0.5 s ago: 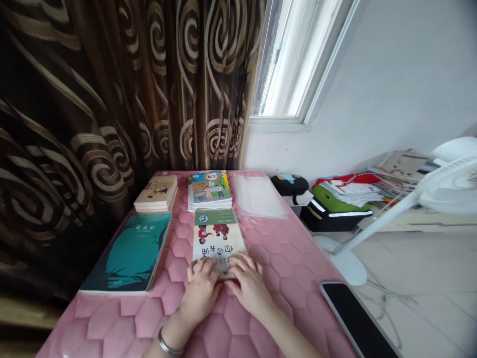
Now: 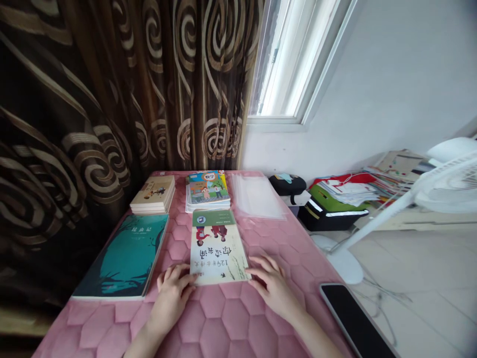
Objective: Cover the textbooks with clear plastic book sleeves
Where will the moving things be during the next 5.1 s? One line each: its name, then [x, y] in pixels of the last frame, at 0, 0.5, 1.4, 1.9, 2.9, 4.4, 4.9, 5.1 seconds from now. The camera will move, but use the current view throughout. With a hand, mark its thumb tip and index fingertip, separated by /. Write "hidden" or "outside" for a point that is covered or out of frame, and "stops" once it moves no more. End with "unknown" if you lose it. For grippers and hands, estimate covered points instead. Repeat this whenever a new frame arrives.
cream and green book with red figures: [217, 246] [216, 246] [216, 261] [220, 239] stops
left hand: [187, 284]/[196, 279] [184, 283]/[195, 275] [190, 286]/[187, 270] [184, 240]/[191, 233] [216, 263]/[221, 261] [178, 262]/[183, 264] [217, 263]/[221, 262] [192, 262]/[196, 263]
right hand: [254, 278]/[245, 274] [235, 240]/[236, 234] [244, 237]/[242, 231] [251, 241]/[248, 236] [223, 264]/[221, 264] [258, 262]/[254, 263] [225, 264]/[224, 268] [247, 262]/[245, 264]

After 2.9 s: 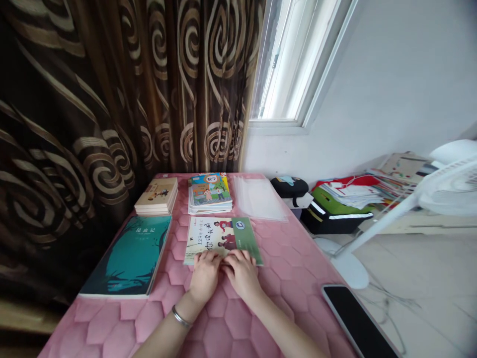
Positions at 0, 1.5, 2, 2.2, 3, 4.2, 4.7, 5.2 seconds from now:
cream and green book with red figures: [222, 241] [222, 240] [221, 240] [222, 240] [222, 243] [228, 253] [225, 243] [224, 233]
left hand: [219, 263]/[224, 261] [181, 261]/[186, 264] [219, 263]/[223, 263] [195, 262]/[199, 263] [183, 265]/[186, 264] [211, 238]/[211, 241] [208, 232]/[211, 237] [205, 225]/[208, 223]
right hand: [225, 264]/[223, 264] [260, 263]/[256, 264] [227, 264]/[226, 268] [249, 262]/[247, 265] [219, 221]/[223, 219] [247, 243]/[242, 247] [241, 238]/[235, 246] unknown

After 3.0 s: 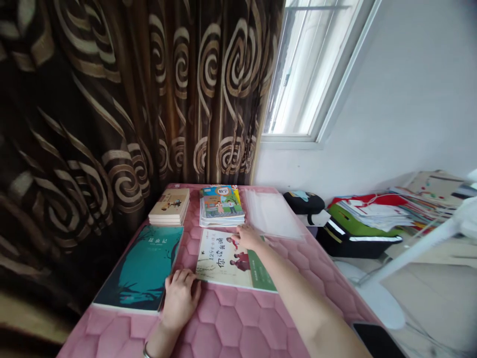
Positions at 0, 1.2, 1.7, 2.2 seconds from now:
cream and green book with red figures: [235, 260] [242, 272] [240, 261] [240, 250]
left hand: [196, 280]/[198, 280] [224, 254]/[224, 257] [221, 247]/[225, 252] [221, 240]/[223, 238]
right hand: [232, 236]/[236, 233] [264, 263]/[257, 266] [257, 256]/[250, 265] unknown

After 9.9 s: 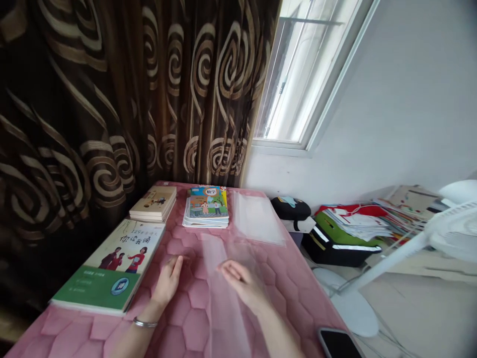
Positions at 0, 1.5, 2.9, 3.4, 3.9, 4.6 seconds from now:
clear plastic book sleeve: [227, 293] [226, 293] [214, 289] stops
blue illustrated math textbook: [206, 203] [206, 203] [206, 203] [206, 203] [220, 228] [255, 291]
left hand: [181, 256]/[189, 260] [168, 269]/[170, 254] [181, 312]/[183, 295] [177, 310]/[182, 296] [180, 310]/[183, 295] [203, 317]/[210, 297]
right hand: [222, 272]/[221, 276] [281, 287]/[283, 299] [219, 227]/[222, 230] [215, 207]/[215, 209] unknown

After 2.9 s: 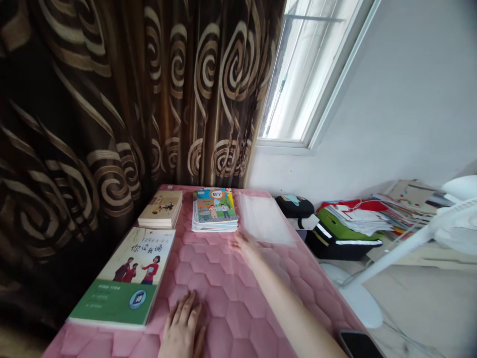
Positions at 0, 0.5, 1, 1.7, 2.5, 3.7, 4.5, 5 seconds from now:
blue illustrated math textbook: [215, 206] [214, 207] [231, 233] [275, 299] [271, 299] stops
left hand: [201, 324]/[201, 305] [196, 321]/[199, 306] [199, 321]/[200, 305] [225, 328]/[230, 306] outside/[243, 304] outside/[244, 307] outside/[242, 306] outside/[242, 305]
right hand: [231, 233]/[234, 235] [223, 211]/[223, 213] unknown

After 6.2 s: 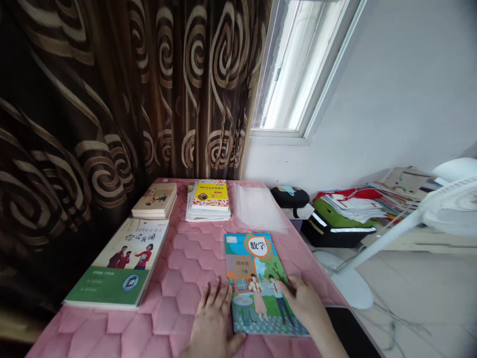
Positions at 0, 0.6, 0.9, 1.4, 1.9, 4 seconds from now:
clear plastic book sleeve: [223, 281] [223, 281] [223, 281] [222, 281] [204, 273] [205, 241]
blue illustrated math textbook: [260, 280] [261, 282] [262, 282] [261, 280] [247, 306] hidden
left hand: [240, 340]/[233, 287] [210, 300]/[210, 274] [175, 283]/[169, 267] [164, 281]/[162, 272] [162, 249]/[166, 247] [205, 209]/[208, 203]
right hand: [280, 280]/[285, 283] [274, 278]/[289, 288] [278, 274]/[286, 281] [278, 274]/[284, 282] [274, 314]/[270, 297] unknown

